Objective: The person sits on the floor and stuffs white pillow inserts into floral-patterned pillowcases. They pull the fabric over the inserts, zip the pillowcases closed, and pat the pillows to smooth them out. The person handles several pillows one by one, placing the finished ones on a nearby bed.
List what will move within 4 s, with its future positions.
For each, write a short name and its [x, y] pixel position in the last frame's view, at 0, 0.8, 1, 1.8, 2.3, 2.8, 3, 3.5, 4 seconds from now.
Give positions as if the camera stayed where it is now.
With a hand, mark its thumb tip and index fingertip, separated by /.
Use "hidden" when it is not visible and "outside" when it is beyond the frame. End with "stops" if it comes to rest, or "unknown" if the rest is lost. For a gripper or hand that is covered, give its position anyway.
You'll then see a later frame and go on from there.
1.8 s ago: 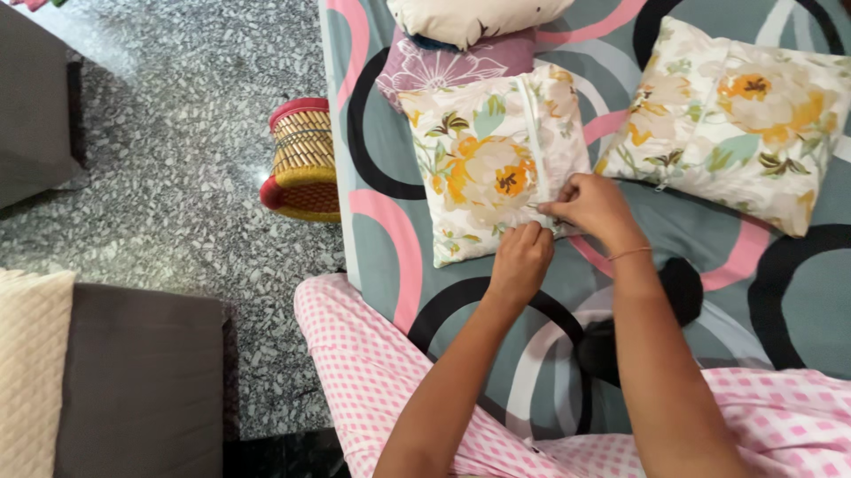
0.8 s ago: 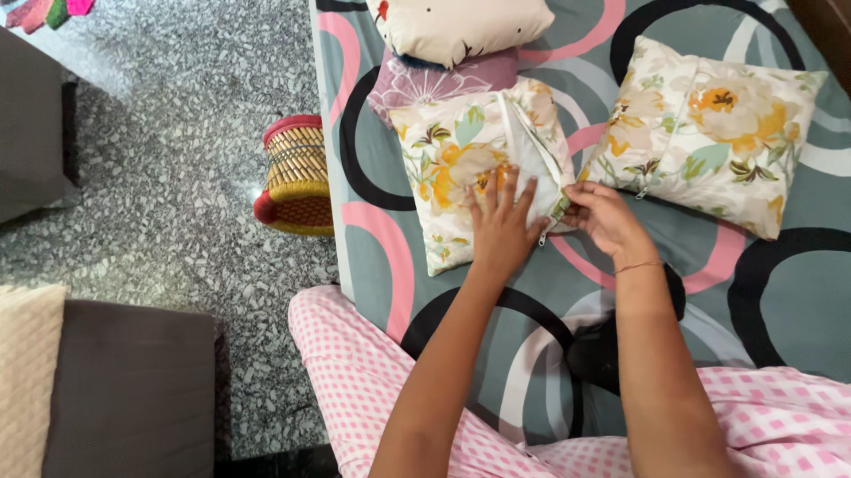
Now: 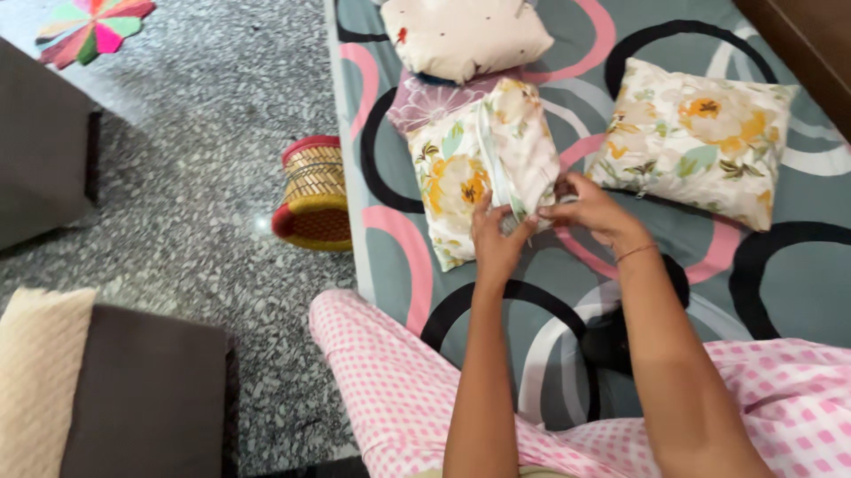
white and yellow floral pillow: [484, 169] [456, 199] [455, 197] [418, 217] [440, 210] [460, 215] [470, 218] [488, 242] [485, 245]
left hand: [535, 218]/[512, 206] [461, 236]/[473, 229] [448, 229]/[460, 224] [438, 232]/[450, 216] [451, 228]/[451, 220] [491, 252]/[487, 257] [458, 233]/[438, 233] [425, 226]/[389, 205] [413, 224]/[421, 225]
right hand: [546, 212]/[547, 190] [497, 258]/[492, 236] [487, 252]/[479, 229] [471, 250]/[482, 227] [508, 224]/[515, 203] [488, 241]/[511, 203] [523, 237]/[521, 227] [546, 265]/[539, 260] [558, 268]/[545, 259]

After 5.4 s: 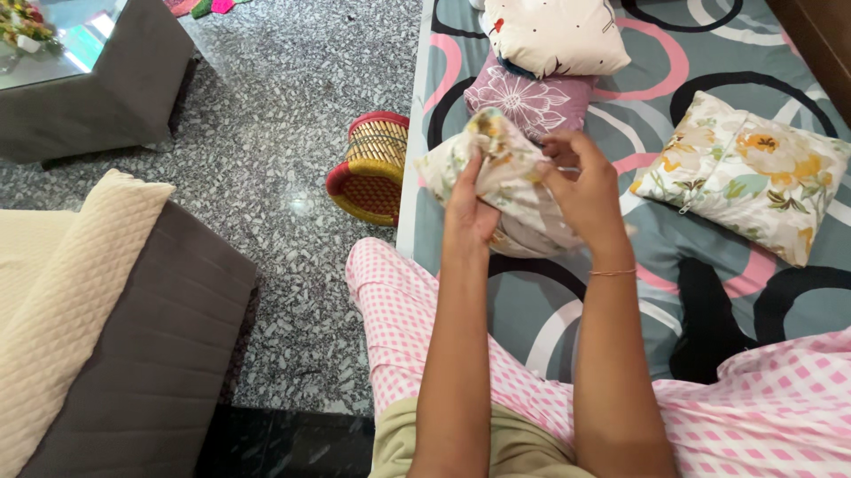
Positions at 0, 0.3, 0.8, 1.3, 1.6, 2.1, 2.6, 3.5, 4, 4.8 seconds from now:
white and yellow floral pillow: [503, 183] [512, 183] [508, 186] [524, 190] [543, 197] [540, 199] [539, 197] [563, 133] [533, 174] [534, 182]
left hand: [478, 152]/[490, 142] [490, 154]/[509, 137] [513, 145]/[529, 134] [540, 155]/[557, 149] [538, 161]/[546, 165] [518, 160]/[525, 168] [518, 159]/[523, 167] [439, 185]/[445, 188] [503, 163]/[493, 159] [460, 153]/[471, 161]
right hand: [540, 166]/[547, 141] [521, 165]/[523, 138] [541, 149]/[546, 129] [568, 142]/[576, 138] [590, 130]/[602, 134] [563, 142]/[572, 137] [596, 123]/[592, 118] [644, 165]/[629, 151] [604, 171]/[623, 154] [562, 174]/[586, 143]

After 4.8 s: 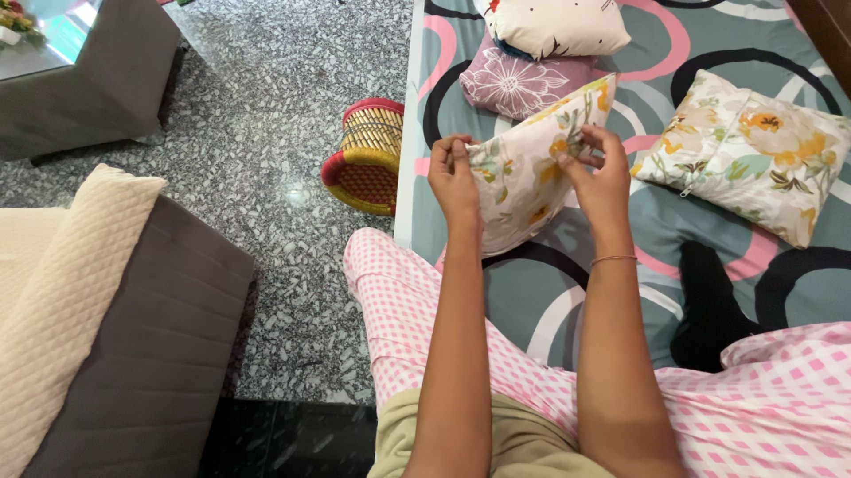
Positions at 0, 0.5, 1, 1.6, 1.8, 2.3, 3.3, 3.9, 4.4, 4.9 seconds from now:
white and yellow floral pillow: [532, 170] [511, 172] [501, 155] [529, 175] [529, 172] [529, 171] [528, 167] [519, 168] [527, 187] [513, 195]
left hand: [455, 142]/[467, 150] [423, 171]/[446, 148] [481, 184]/[475, 170] [496, 230]/[502, 245] [497, 230]/[500, 244] [498, 242]/[499, 244] [511, 222]/[501, 206] [482, 220]/[479, 203] [497, 208]/[498, 201] [520, 208]/[510, 196]
right hand: [560, 161]/[585, 129] [548, 168]/[576, 150] [544, 175]/[564, 153] [514, 254]/[518, 231] [510, 239]/[511, 226] [513, 240]/[505, 232] [507, 206]/[510, 200] [545, 184]/[554, 182] [546, 188]/[555, 185] [574, 184]/[584, 183]

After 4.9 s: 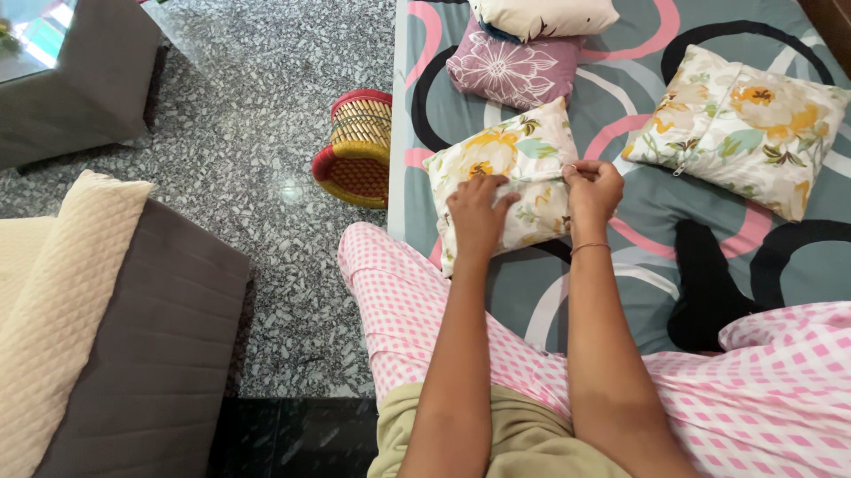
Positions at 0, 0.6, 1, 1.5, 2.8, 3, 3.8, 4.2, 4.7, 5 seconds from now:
white and yellow floral pillow: [505, 183] [508, 189] [548, 134] [451, 160] [505, 159] stops
left hand: [512, 196]/[501, 185] [490, 191]/[463, 181] [458, 183]/[441, 179] [419, 177]/[422, 177] [468, 170]/[436, 146] [475, 163]/[448, 136] [481, 155]/[464, 131] [486, 149]/[469, 122] [490, 153]/[473, 128] [494, 158]/[477, 133]
right hand: [567, 168]/[577, 166] [571, 175]/[597, 187] [568, 138]/[600, 133] [500, 181]/[499, 168] [521, 150]/[556, 110] [498, 173]/[526, 136] [513, 142]/[542, 108] [509, 148]/[533, 119] [519, 150]/[546, 120] [520, 151]/[548, 123]

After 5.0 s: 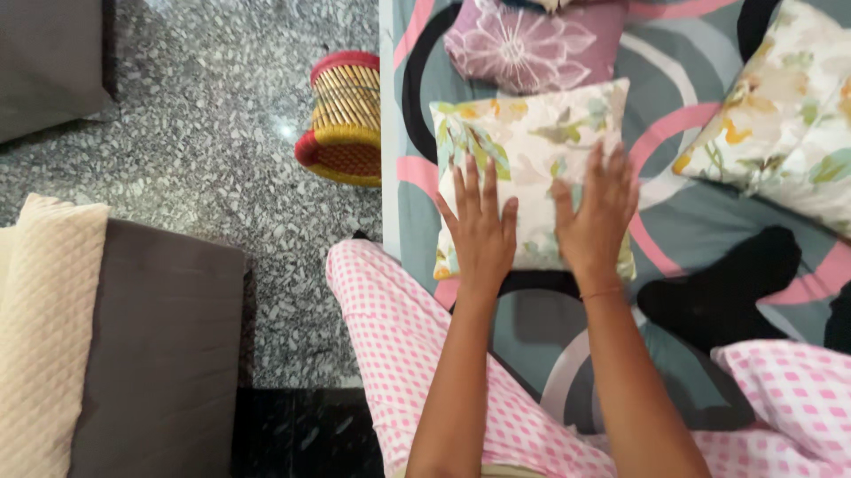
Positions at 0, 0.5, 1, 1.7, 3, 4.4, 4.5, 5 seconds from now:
left hand: [515, 200]/[491, 163] [496, 201]/[467, 167] [506, 194]/[480, 160] [515, 154]/[494, 115] [509, 161]/[491, 127] stops
right hand: [553, 184]/[597, 141] [567, 177]/[611, 137] [536, 183]/[579, 134] [523, 158]/[542, 111] [583, 87]/[659, 47] [601, 162]/[665, 120] [573, 176]/[626, 136] [531, 200]/[557, 151]

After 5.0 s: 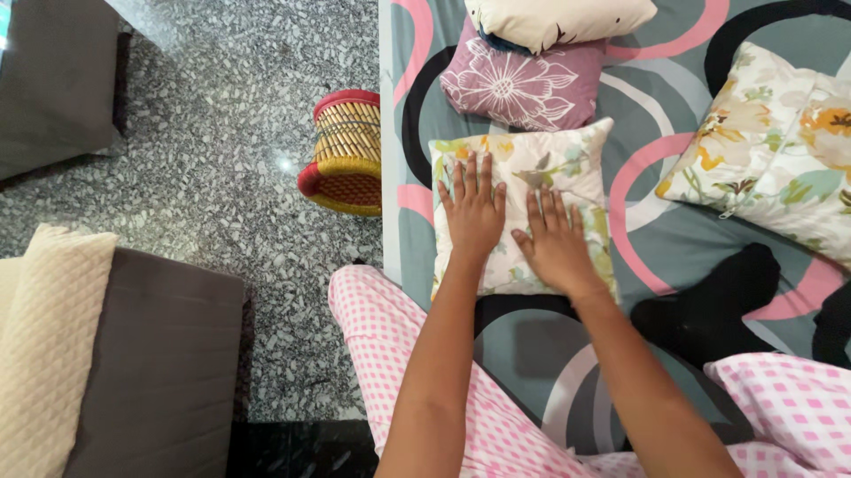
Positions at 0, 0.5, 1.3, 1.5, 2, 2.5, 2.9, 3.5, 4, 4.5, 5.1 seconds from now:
left hand: [501, 185]/[485, 154] [518, 229]/[503, 190] [489, 193]/[464, 158] [501, 192]/[476, 154] [503, 165]/[484, 128] [537, 172]/[524, 131] [543, 191]/[531, 152] [513, 202]/[500, 163] [500, 210]/[485, 176] [512, 217]/[499, 181] [475, 195]/[431, 187]
right hand: [523, 222]/[545, 177] [524, 225]/[539, 184] [524, 226]/[539, 185] [524, 226]/[539, 186] [523, 227]/[537, 186] [522, 227]/[536, 188] [525, 234]/[541, 191] [518, 230]/[535, 187] [523, 224]/[539, 181] [517, 229]/[531, 187] [578, 204]/[585, 193]

